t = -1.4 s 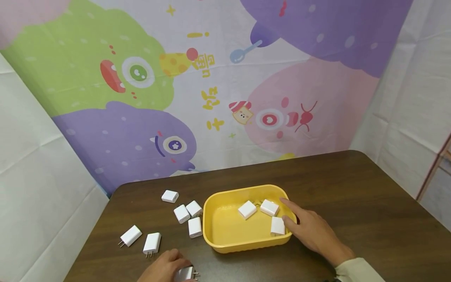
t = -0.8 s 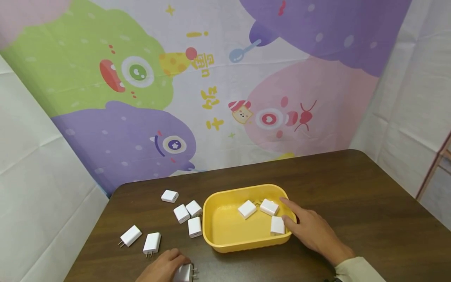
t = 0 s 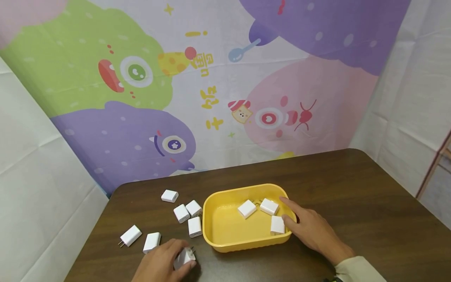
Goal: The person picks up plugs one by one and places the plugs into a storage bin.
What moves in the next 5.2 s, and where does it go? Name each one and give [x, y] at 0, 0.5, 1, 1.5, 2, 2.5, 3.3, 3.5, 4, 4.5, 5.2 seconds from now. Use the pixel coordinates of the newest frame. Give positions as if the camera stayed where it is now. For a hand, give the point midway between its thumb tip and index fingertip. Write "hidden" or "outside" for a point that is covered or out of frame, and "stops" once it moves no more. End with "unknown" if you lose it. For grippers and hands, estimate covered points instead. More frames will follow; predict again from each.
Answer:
white plug charger: [185, 257] [183, 245] [198, 227] [217, 218] [238, 219] [248, 216] [256, 214] [255, 215] [252, 218] [249, 220] [247, 225]
left hand: [193, 249] [190, 233] [202, 221] [219, 213] [238, 213] [249, 211] [255, 209] [254, 210] [248, 213] [250, 212] [237, 216]

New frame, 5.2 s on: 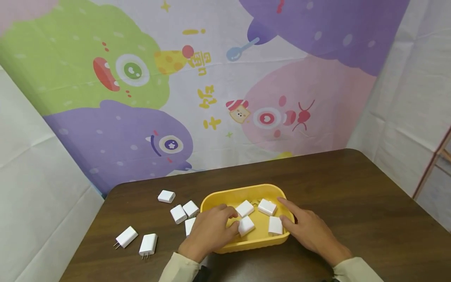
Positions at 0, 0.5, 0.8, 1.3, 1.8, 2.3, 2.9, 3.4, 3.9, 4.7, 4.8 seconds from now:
white plug charger: [148, 244] [148, 244] [148, 244] [148, 244] [148, 244] [150, 242] [153, 240] [155, 239] [157, 237] [165, 228] [166, 226]
left hand: [235, 217] [222, 218] [218, 219] [206, 220] [189, 222] [167, 225] [154, 236] [155, 236] [159, 233] [168, 220] [170, 219]

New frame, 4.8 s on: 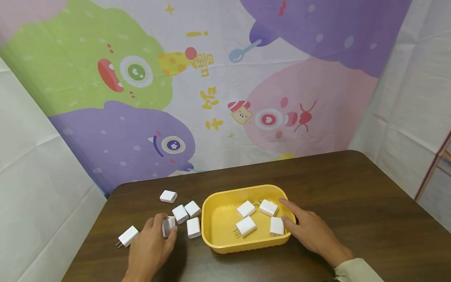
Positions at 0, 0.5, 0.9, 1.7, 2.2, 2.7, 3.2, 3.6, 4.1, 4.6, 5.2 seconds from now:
white plug charger: [168, 226] [174, 222] [178, 219] [200, 212] [214, 209] [223, 213] [231, 218] [242, 220] [256, 224] [265, 230] [263, 229]
left hand: [172, 218] [178, 215] [181, 213] [201, 208] [215, 205] [225, 206] [231, 212] [243, 214] [254, 217] [257, 214] [242, 208]

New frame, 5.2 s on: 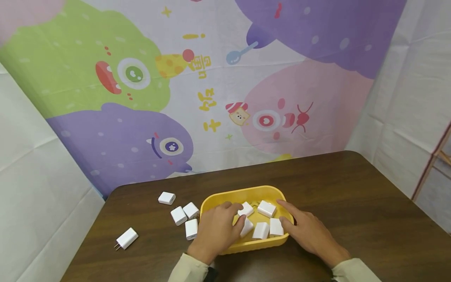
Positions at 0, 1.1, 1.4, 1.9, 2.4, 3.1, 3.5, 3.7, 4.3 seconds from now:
left hand: [240, 209] [200, 209] [194, 214] [186, 218] [182, 215] [182, 209] [184, 210] [184, 211] [181, 212]

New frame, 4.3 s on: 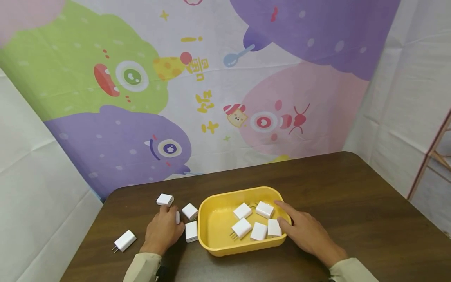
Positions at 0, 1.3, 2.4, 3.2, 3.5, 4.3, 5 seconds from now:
white plug charger: [178, 217] [184, 207] [206, 212] [213, 214] [215, 213] [221, 210] [223, 215]
left hand: [179, 214] [185, 203] [206, 208] [214, 209] [216, 208] [221, 206] [225, 208]

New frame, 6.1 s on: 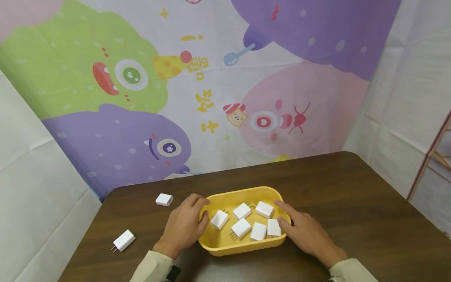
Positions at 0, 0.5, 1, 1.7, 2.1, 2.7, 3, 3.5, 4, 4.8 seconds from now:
left hand: [207, 205] [194, 204] [185, 212] [171, 204] [169, 199] [170, 199] [169, 200] [169, 199] [167, 200] [164, 198]

